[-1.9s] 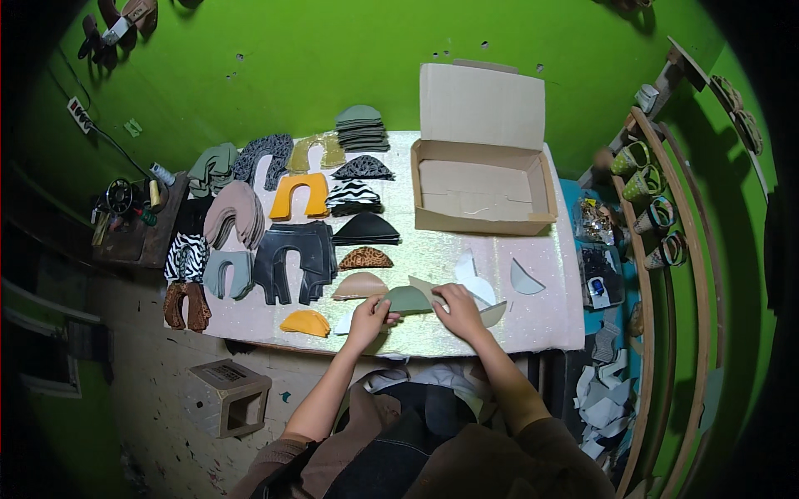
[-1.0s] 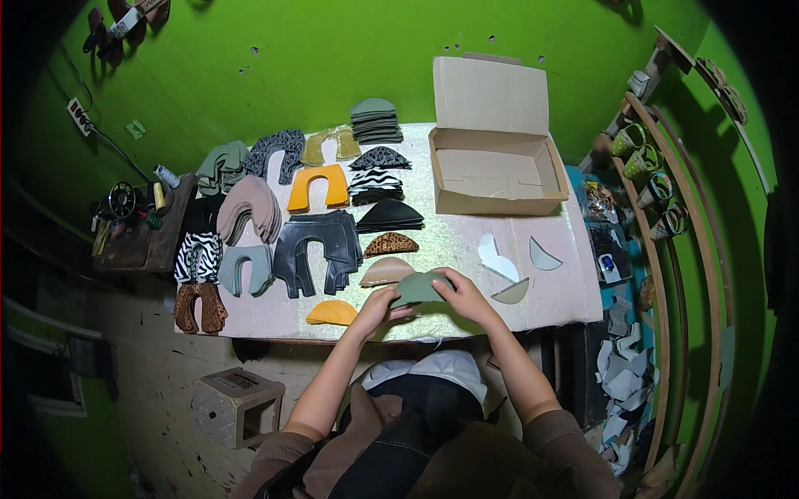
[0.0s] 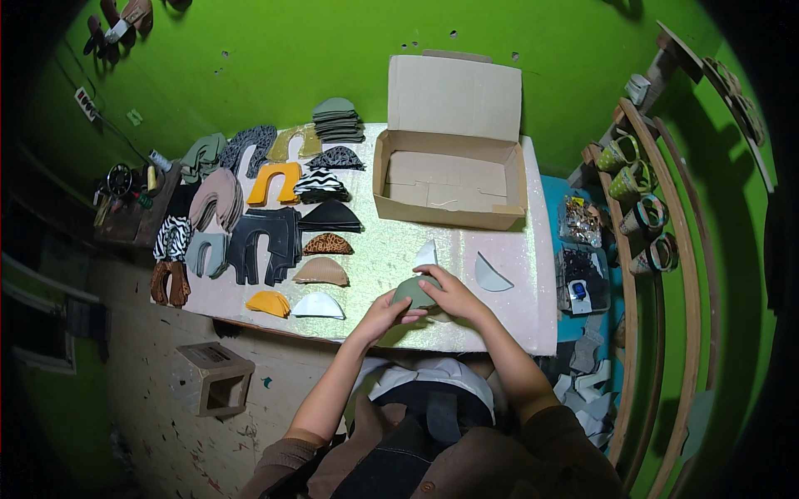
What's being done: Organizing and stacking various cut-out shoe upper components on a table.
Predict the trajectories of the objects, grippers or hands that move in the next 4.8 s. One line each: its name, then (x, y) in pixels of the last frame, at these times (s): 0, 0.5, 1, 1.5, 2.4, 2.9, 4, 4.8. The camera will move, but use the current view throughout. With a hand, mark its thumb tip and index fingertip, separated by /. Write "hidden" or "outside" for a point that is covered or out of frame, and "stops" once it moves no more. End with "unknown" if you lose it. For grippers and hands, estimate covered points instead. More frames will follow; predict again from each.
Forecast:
green half-moon cutout: (412, 294) (384, 273) (334, 123) hidden hidden hidden hidden hidden
green half-moon cutout: (416, 291) (385, 271) (334, 120) (344, 109) (345, 111) (339, 104) stops
green half-moon cutout: (444, 310) (444, 310) (444, 310) (444, 310) (444, 310) (444, 310) (440, 310) (385, 262)
left hand: (410, 297)/(416, 290) (367, 284)/(370, 281) (318, 130)/(310, 118) (331, 116)/(327, 109) (342, 122)/(340, 113) (363, 161)/(360, 150) (423, 312)/(422, 304) (367, 272)/(366, 265)
right hand: (420, 284)/(417, 273) (400, 273)/(398, 262) (352, 125)/(349, 115) (361, 111)/(357, 107) (350, 124)/(353, 112) (374, 157)/(371, 150) (447, 314)/(443, 305) (410, 269)/(402, 263)

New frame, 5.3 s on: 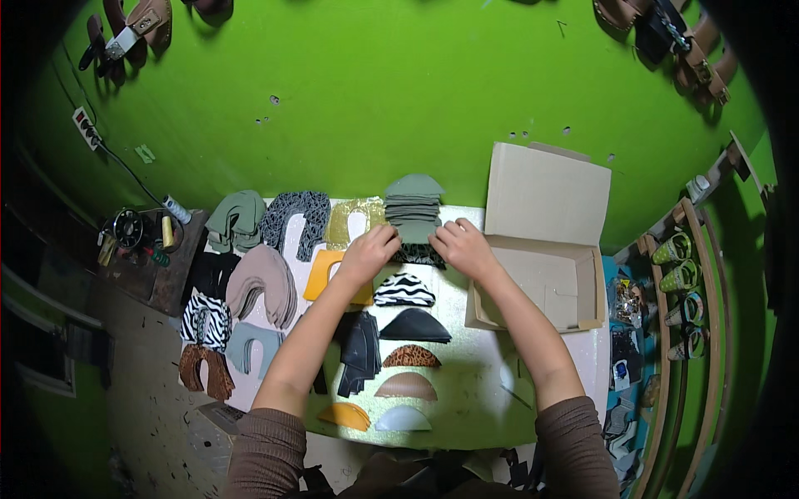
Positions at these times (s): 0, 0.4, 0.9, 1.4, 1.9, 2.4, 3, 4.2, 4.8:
green half-moon cutout: (416, 233) (417, 185) stops
white half-moon cutout: (527, 394) (527, 394) (527, 394) (527, 394) (522, 389) (514, 395) (480, 400) (444, 411) (465, 399)
white half-moon cutout: (514, 371) (514, 371) (514, 371) (514, 371) (514, 371) (514, 371) (514, 371) (461, 405) (468, 399)
left hand: (391, 251)/(399, 240) (394, 205)/(396, 201) (396, 210)/(402, 197) (470, 368)/(476, 361) (506, 396)/(511, 379) (504, 402)/(499, 384) (460, 396)/(456, 385) (446, 403)/(445, 395) (452, 398)/(448, 388)
right hand: (442, 249)/(439, 241) (433, 201)/(434, 199) (440, 207)/(434, 190) (485, 365)/(481, 351) (507, 392)/(515, 380) (507, 394)/(502, 381) (484, 392)/(485, 385) (470, 395)/(464, 389) (473, 387)/(474, 378)

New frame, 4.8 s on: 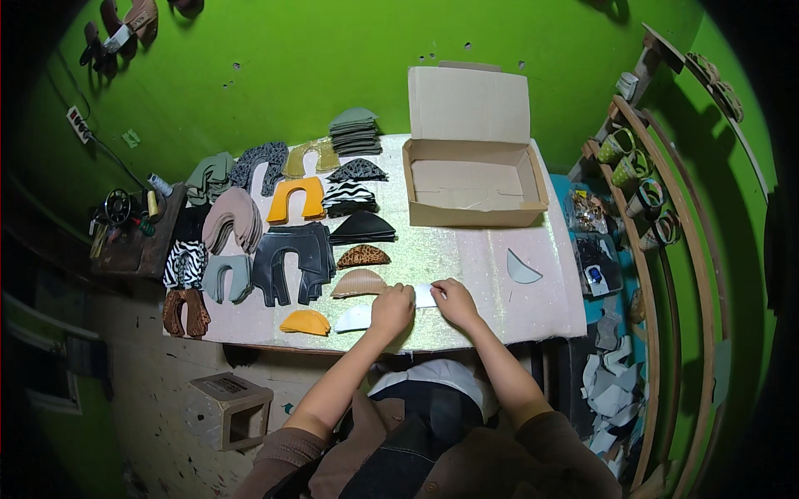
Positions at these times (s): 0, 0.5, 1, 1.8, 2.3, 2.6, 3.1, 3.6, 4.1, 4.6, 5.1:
white half-moon cutout: (422, 297) (426, 298) (413, 313) (361, 316) hidden hidden hidden hidden hidden hidden hidden
white half-moon cutout: (424, 294) (425, 296) (412, 309) (364, 315) (366, 317) (364, 317) (366, 315) (381, 315) (355, 319) stops
stack of white half-moon cutouts: (353, 319) (353, 319) (353, 319) (353, 319) (366, 321) (363, 319) (365, 318) (381, 317) (354, 321) stops
left hand: (413, 304)/(408, 294) (413, 312)/(409, 301) (401, 316)/(386, 300) (354, 321)/(350, 309) (367, 335)/(361, 306) (367, 333)/(359, 304) (366, 332)/(356, 306) (387, 322)/(380, 300) (466, 302)/(467, 286) (495, 279)/(507, 260) (499, 275)/(500, 260)
right hand: (433, 290)/(434, 285) (435, 299)/(435, 288) (422, 308)/(422, 301) (386, 311)/(384, 303) (382, 323)/(391, 309) (373, 333)/(383, 303) (382, 330)/(385, 309) (391, 323)/(393, 306) (492, 307)/(490, 297) (526, 286)/(512, 270) (521, 269)/(513, 262)

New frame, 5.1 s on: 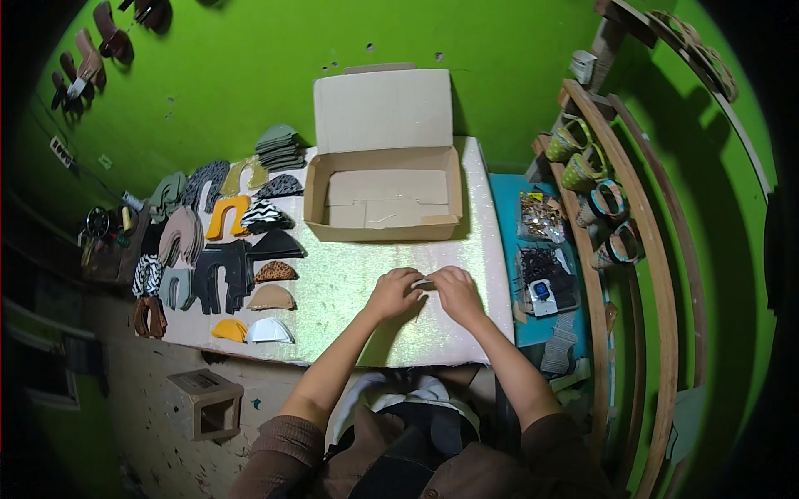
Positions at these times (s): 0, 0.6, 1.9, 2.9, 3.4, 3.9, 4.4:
zebra-print cutout with pale backing: (424, 283) (296, 308) (260, 213) stops
cardboard shoebox: (383, 191) (383, 191) (383, 191) (386, 198) (393, 208) (388, 242) (370, 285)
left hand: (416, 292)/(419, 276) (292, 310)/(289, 306) (253, 230)/(253, 215) (330, 235)/(327, 221) (322, 158)/(309, 145) (310, 254)/(311, 242) (294, 275)/(302, 258)
right hand: (439, 287)/(430, 279) (317, 307)/(319, 301) (279, 215)/(283, 204) (400, 227)/(393, 216) (468, 124)/(471, 119) (480, 223)/(474, 217) (465, 289)/(462, 285)

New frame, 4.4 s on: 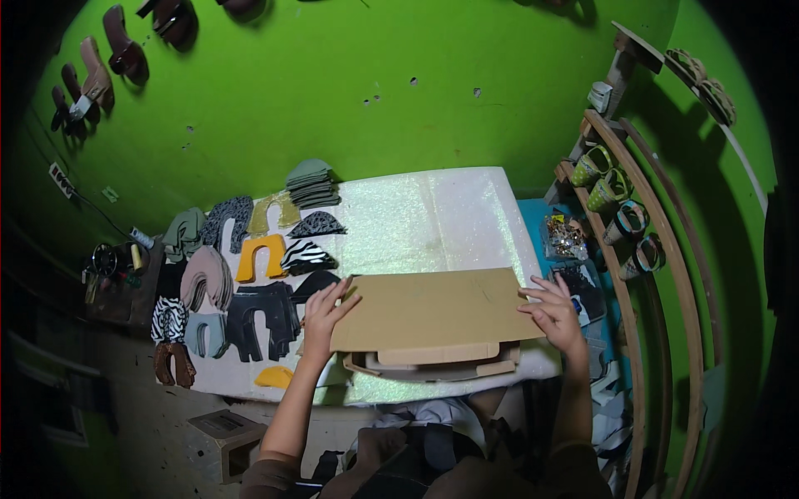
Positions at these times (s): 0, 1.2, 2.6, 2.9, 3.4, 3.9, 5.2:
zebra-print cutout with pale backing: (307, 253) (307, 253) (307, 253) (307, 253) (315, 258) (315, 255) (325, 246)
cardboard shoebox: (434, 319) (436, 306) (441, 182) stops
stack of zebra-print half-moon cutouts: (307, 257) (307, 257) (307, 257) (307, 257) (317, 261) (316, 258) (325, 247)
left hand: (351, 316)/(359, 298) (392, 347)/(357, 315) (328, 256)/(321, 230) (283, 277)/(276, 252) (301, 286)/(296, 267) (303, 281)/(295, 274) (293, 255)/(294, 237)
right hand: (532, 313)/(523, 310) (449, 358)/(440, 331) (445, 223)/(433, 200) (366, 269)/(354, 238) (352, 278)/(349, 261) (352, 272)/(350, 262) (370, 251)/(363, 230)

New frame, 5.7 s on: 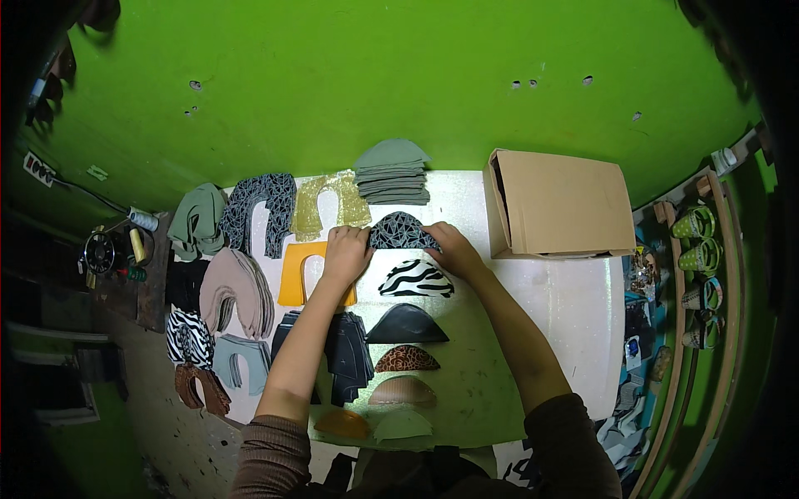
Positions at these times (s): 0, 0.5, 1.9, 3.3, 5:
stack of black-and-gray patterned half-moon cutouts: (402, 232) (417, 238) (416, 246) stops
stack of green half-moon cutouts: (392, 173) (392, 173) (390, 180) (413, 178) (413, 171)
left hand: (372, 251)/(367, 230) (391, 260)/(386, 237) (369, 217)/(355, 204) (386, 218)/(378, 214) (392, 183)/(381, 163)
right hand: (428, 252)/(423, 229) (446, 254)/(441, 231) (418, 215)/(427, 196) (429, 212)/(445, 203) (443, 177)/(451, 156)

